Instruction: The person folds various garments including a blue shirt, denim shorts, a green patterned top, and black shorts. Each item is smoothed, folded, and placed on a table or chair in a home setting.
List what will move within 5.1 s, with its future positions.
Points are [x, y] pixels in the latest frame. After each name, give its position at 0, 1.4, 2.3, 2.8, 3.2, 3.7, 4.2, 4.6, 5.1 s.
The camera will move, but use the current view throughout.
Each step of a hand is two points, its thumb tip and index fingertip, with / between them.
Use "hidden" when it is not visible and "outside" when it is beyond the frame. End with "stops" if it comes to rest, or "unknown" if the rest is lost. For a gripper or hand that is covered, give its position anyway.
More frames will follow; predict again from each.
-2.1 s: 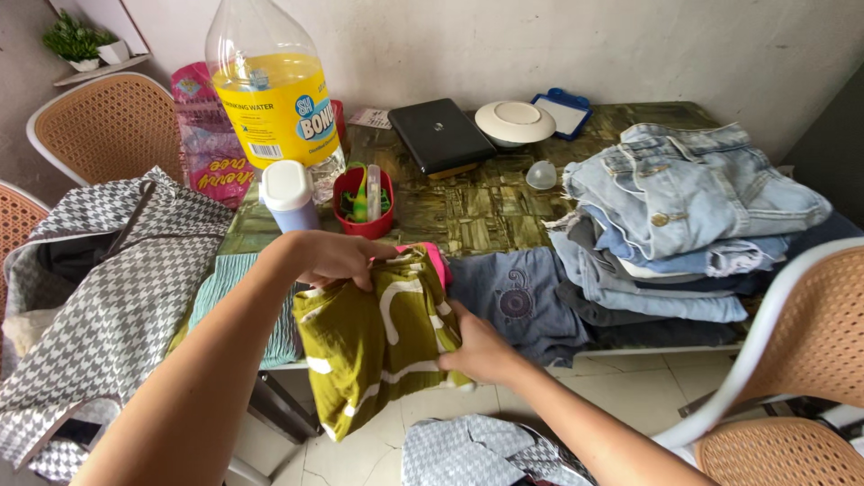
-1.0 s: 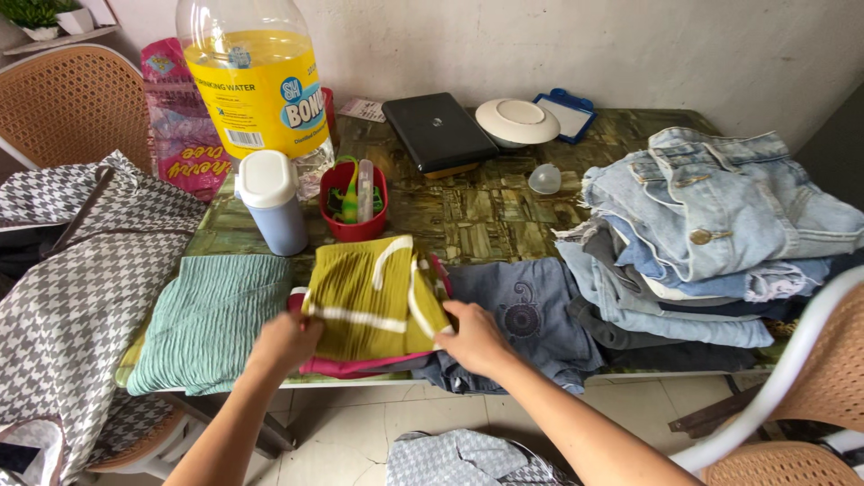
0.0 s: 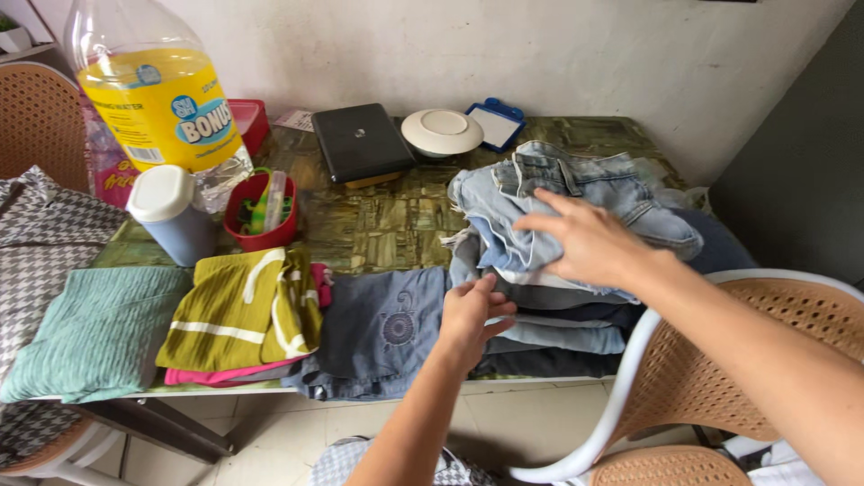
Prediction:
folded white garment: hidden [429, 115] [262, 310] [253, 303] [247, 310] stops
bunch of light blue denim shorts: [574, 216] [630, 154] [565, 228] [581, 220] [568, 227] [562, 184] [560, 235] [549, 241] [543, 209]
left hand: [487, 278]/[490, 282] [354, 85]/[380, 72] [211, 357]/[211, 360] [298, 261]/[232, 252] [551, 220]/[471, 227] [528, 198]/[471, 153] [507, 204]/[455, 186] [507, 227]/[473, 210] [453, 234]/[423, 217]
right hand: [542, 272]/[516, 226] [649, 154]/[652, 111] [555, 275]/[510, 236] [558, 307]/[546, 200] [614, 327]/[625, 223] [625, 245]/[628, 213] [606, 197]/[607, 176] [568, 248]/[574, 220] [554, 219]/[558, 193]

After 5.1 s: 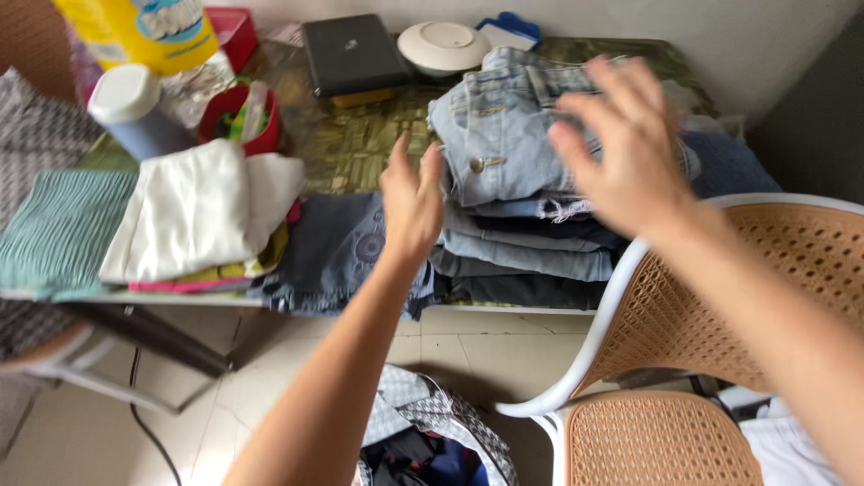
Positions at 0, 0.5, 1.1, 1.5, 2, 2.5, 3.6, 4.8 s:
left hand: [434, 151]/[406, 135] outside/[299, 470] outside outside outside [451, 484]/outside outside [623, 380]/[643, 349]
right hand: [546, 127]/[556, 99] outside outside outside outside/[483, 477] outside outside outside

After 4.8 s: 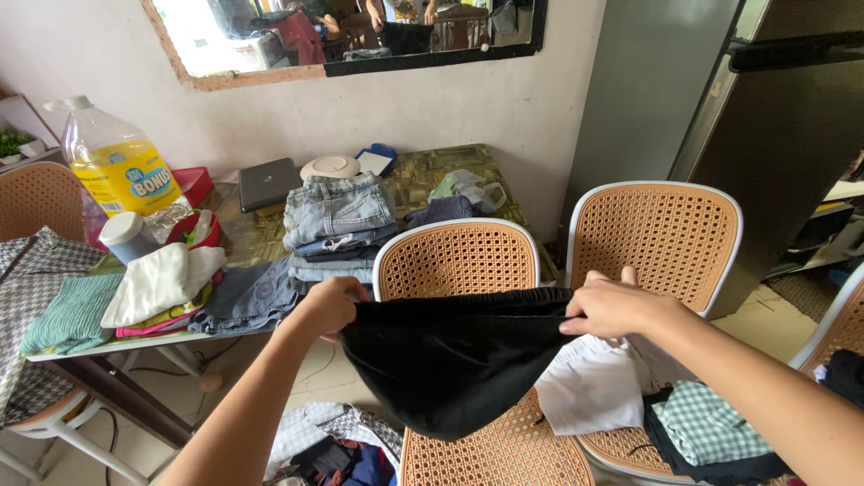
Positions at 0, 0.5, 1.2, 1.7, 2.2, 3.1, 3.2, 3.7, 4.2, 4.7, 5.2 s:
black shorts with lettering: [456, 354] [474, 354] [450, 360] [484, 359] [462, 348] [487, 365] [484, 362] [488, 352] [507, 355] [473, 350] [476, 331]
left hand: [346, 312]/[362, 298] [378, 306]/[398, 301] [469, 309]/[497, 258] [374, 331]/[352, 284] [357, 311]/[367, 310] [384, 314]/[389, 316] [372, 314]/[372, 311] [351, 313]/[327, 323] [348, 339]/[376, 335] [349, 329]/[327, 323] [316, 270]/[314, 281]
right hand: [565, 332]/[575, 328] [591, 327]/[549, 290] [481, 342]/[487, 328] [560, 226]/[555, 229] [581, 296]/[567, 277] [594, 313]/[569, 281] [598, 317]/[577, 286] [581, 293]/[616, 303] [595, 272]/[638, 285] [606, 292]/[630, 289] [594, 243]/[594, 242]

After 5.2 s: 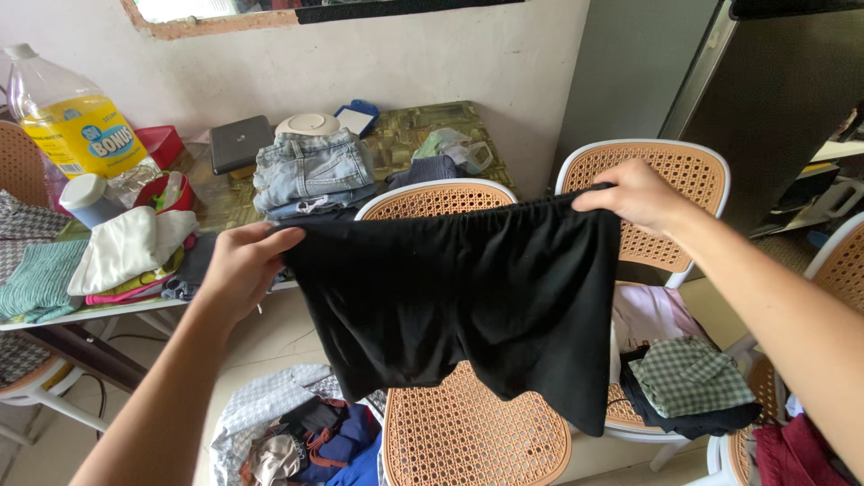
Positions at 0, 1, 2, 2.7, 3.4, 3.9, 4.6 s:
black shorts with lettering: [459, 297] [460, 293] [456, 340] [489, 271] [414, 306] [421, 303] [408, 281]
left hand: [290, 236]/[289, 247] [318, 239]/[326, 212] [422, 234]/[436, 269] [501, 191]/[505, 223] [361, 231]/[361, 248] [379, 203]/[356, 225] [320, 221]/[293, 244]
right hand: [582, 205]/[582, 205] [581, 185]/[572, 154] [420, 284]/[409, 276] [527, 325]/[516, 320] [539, 349]/[537, 334] [509, 361]/[501, 376] [548, 288]/[550, 255]

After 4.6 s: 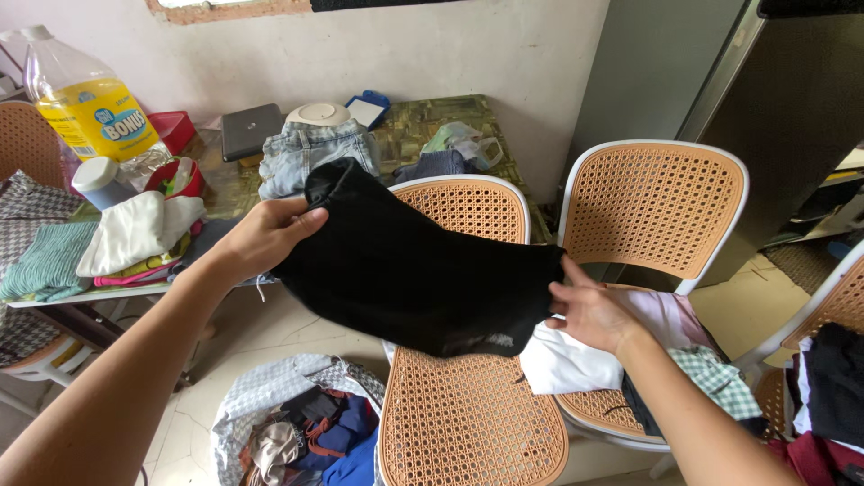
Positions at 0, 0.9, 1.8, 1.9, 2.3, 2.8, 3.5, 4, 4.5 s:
black shorts with lettering: [412, 277] [439, 286] [426, 300] [426, 302] [411, 287] [409, 294] [439, 345] [426, 300] [424, 316]
left hand: [324, 213]/[298, 235] [316, 216]/[312, 235] [273, 238]/[286, 246] [268, 244]/[284, 254] [260, 248]/[279, 257] [248, 264]/[269, 271] [435, 317]/[426, 311] [458, 354]/[453, 301] [344, 301]/[373, 315]
right hand: [555, 289]/[558, 255] [568, 259]/[575, 276] [570, 268]/[568, 263] [573, 273]/[563, 269] [568, 289]/[568, 274] [565, 247]/[555, 245] [449, 281]/[439, 289] [443, 260]/[444, 264] [445, 248]/[429, 243]

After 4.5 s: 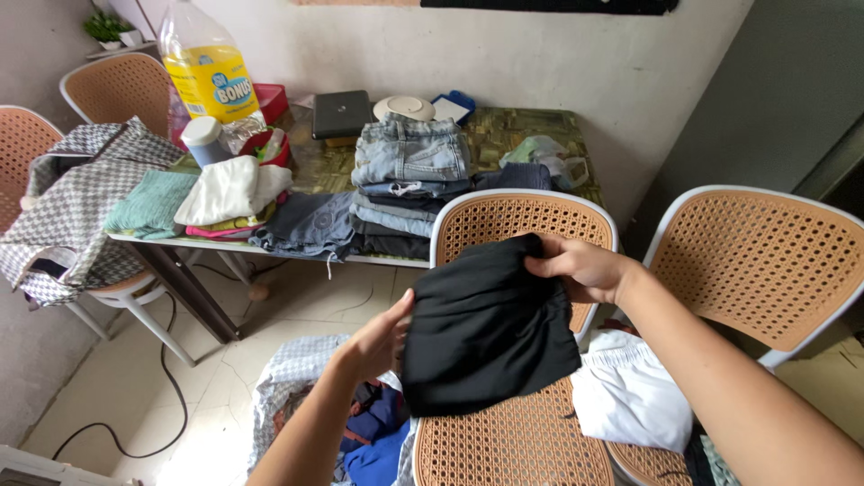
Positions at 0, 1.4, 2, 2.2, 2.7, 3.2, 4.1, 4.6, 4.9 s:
black shorts with lettering: [486, 327] [364, 303] [358, 305] [340, 312] [285, 251] [242, 204] [228, 191] [228, 191] hidden
left hand: [408, 295]/[430, 313] [299, 232]/[323, 241] [329, 303]/[327, 285] [312, 293]/[337, 292] [278, 230]/[294, 240] [206, 186]/[225, 198] [218, 217]/[212, 198] [285, 343]/[293, 335] [327, 432]/[331, 427]
right hand: [526, 263]/[506, 254] [425, 254]/[420, 255] [350, 254]/[357, 250] [346, 255]/[357, 247] [315, 256]/[266, 267] [278, 199]/[284, 194] [303, 244]/[302, 253] [356, 404]/[366, 393] [380, 461]/[392, 445]

